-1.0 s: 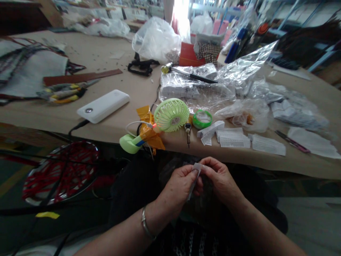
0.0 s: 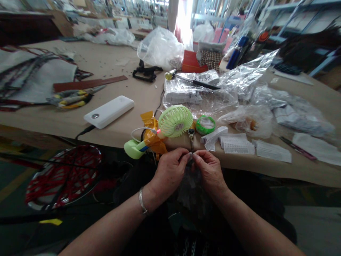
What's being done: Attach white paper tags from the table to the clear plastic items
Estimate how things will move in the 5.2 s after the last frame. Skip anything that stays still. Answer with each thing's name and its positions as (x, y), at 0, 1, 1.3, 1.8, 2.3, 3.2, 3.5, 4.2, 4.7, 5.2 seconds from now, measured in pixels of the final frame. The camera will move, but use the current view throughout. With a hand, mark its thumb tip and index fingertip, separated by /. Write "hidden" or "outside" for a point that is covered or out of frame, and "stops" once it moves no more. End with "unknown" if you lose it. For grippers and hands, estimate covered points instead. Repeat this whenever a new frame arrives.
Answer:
white paper tag bunch: (191, 158) (191, 162) (191, 166) hidden hidden hidden hidden hidden hidden hidden
white paper tag bunch: hidden hidden hidden (210, 147) (212, 167) (211, 180) (214, 181) (213, 185) stops
left hand: (190, 155)/(192, 160) (190, 159)/(193, 165) (189, 164)/(193, 168) (191, 173)/(195, 174) (213, 161)/(217, 166) (215, 171)/(217, 174) (218, 172)/(221, 175) (222, 176)/(222, 178) (217, 177)/(217, 180) (221, 180)/(221, 180)
right hand: (194, 155)/(194, 157) (195, 158)/(194, 161) (209, 164)/(206, 158) (211, 154)/(209, 150) (217, 177)/(213, 178) (237, 159)/(233, 154) (239, 160)/(235, 157) (229, 186)/(227, 178) (267, 164)/(264, 157) (222, 195)/(216, 193)

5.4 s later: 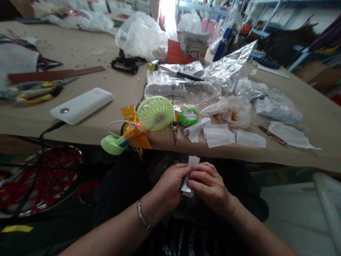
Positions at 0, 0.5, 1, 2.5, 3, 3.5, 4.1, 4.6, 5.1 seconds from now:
white paper tag bunch: (189, 176) (189, 175) (191, 183) (186, 183) (184, 166) (172, 153) (172, 149) (172, 153) (171, 155)
left hand: (198, 169)/(198, 169) (197, 168)/(197, 171) (195, 170)/(200, 178) (194, 171)/(197, 178) (188, 169)/(189, 177) (171, 150)/(174, 154) (171, 145)/(174, 151) (170, 150)/(174, 153) (170, 152)/(173, 155)
right hand: (193, 185)/(187, 186) (192, 188)/(187, 187) (197, 173)/(192, 161) (196, 170)/(195, 161) (188, 164)/(190, 167) (174, 151)/(174, 154) (175, 146)/(175, 147) (176, 151)/(175, 153) (176, 153)/(175, 155)

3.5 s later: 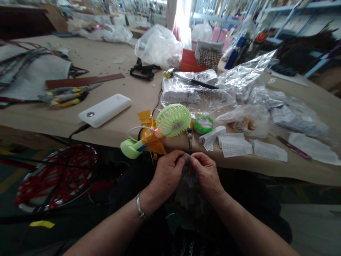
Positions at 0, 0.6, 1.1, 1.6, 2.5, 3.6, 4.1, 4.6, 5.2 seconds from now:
white paper tag bunch: hidden hidden hidden hidden (212, 147) (205, 182) (208, 186) (208, 188) (203, 187)
left hand: (187, 157)/(189, 161) (187, 152)/(190, 158) (186, 156)/(189, 159) (186, 159)/(189, 162) (195, 173)/(198, 179) (211, 172)/(212, 172) (212, 174)/(216, 178) (217, 180)/(220, 181) (210, 176)/(214, 180)
right hand: (190, 158)/(189, 160) (191, 153)/(190, 154) (192, 158)/(190, 160) (192, 160)/(190, 162) (212, 154)/(210, 153) (235, 158)/(231, 155) (235, 163)/(231, 159) (212, 195)/(206, 199) (246, 169)/(253, 155)

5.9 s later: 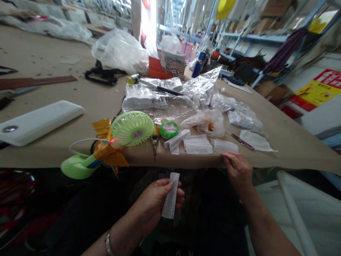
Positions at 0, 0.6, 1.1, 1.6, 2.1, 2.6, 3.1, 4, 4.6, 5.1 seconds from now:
white paper tag bunch: (170, 196) (167, 195) (166, 197) (169, 200) (168, 201) (166, 199) (169, 206) (165, 200) (161, 178) (154, 171)
left hand: (176, 183)/(179, 185) (175, 186)/(176, 184) (175, 184)/(177, 186) (175, 186)/(179, 190) (177, 188)/(178, 195) (174, 186)/(177, 190) (179, 193)/(182, 200) (173, 188)/(176, 193) (163, 182)/(167, 187) (152, 169)/(156, 171)
right hand: (226, 158)/(223, 154) (172, 203)/(165, 205) (177, 200)/(171, 191) (176, 185)/(172, 174) (174, 182)/(176, 185) (175, 184)/(173, 172) (176, 194)/(168, 189) (176, 183)/(174, 172) (164, 176)/(167, 180) (157, 168)/(158, 170)

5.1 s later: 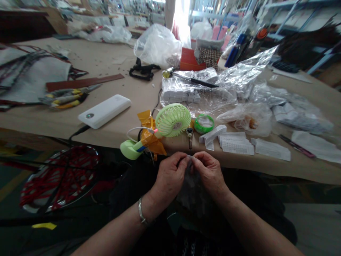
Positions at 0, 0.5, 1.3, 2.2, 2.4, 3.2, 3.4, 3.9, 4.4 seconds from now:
white paper tag bunch: hidden hidden hidden hidden hidden (213, 144) (212, 144) (214, 145) (210, 170)
left hand: (189, 159)/(191, 162) (188, 153)/(190, 160) (188, 158)/(192, 164) (187, 177)/(191, 171) (189, 178)/(193, 177) (195, 179)/(199, 180) (200, 180)/(204, 183) (210, 179)/(213, 183) (214, 164)/(218, 167)
right hand: (193, 159)/(193, 162) (192, 153)/(192, 156) (194, 158)/(193, 160) (208, 130)/(206, 124) (215, 150)/(215, 144) (214, 152)/(210, 151) (213, 151)/(212, 152) (216, 154)/(212, 153) (217, 188)/(210, 189)

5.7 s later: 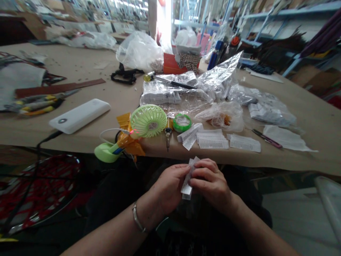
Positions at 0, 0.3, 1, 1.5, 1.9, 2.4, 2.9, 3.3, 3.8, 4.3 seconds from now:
white paper tag bunch: (189, 178) (189, 181) (189, 183) (190, 183) (185, 182) (183, 183) (183, 183) (185, 188) (184, 189) (179, 189)
left hand: (196, 169)/(200, 169) (199, 172)/(201, 171) (196, 171)/(198, 173) (196, 172)/(199, 174) (193, 173)/(195, 172) (192, 173)/(192, 173) (193, 174)/(194, 174) (192, 175)/(197, 181) (193, 180)/(195, 186) (187, 178)/(190, 185)
right hand: (193, 182)/(189, 185) (193, 186)/(189, 190) (235, 158)/(237, 146) (240, 158)/(237, 155) (190, 187)/(184, 190) (189, 190)/(183, 193) (190, 190)/(182, 189) (194, 172)/(194, 174) (190, 179)/(188, 166) (187, 176)/(182, 166)

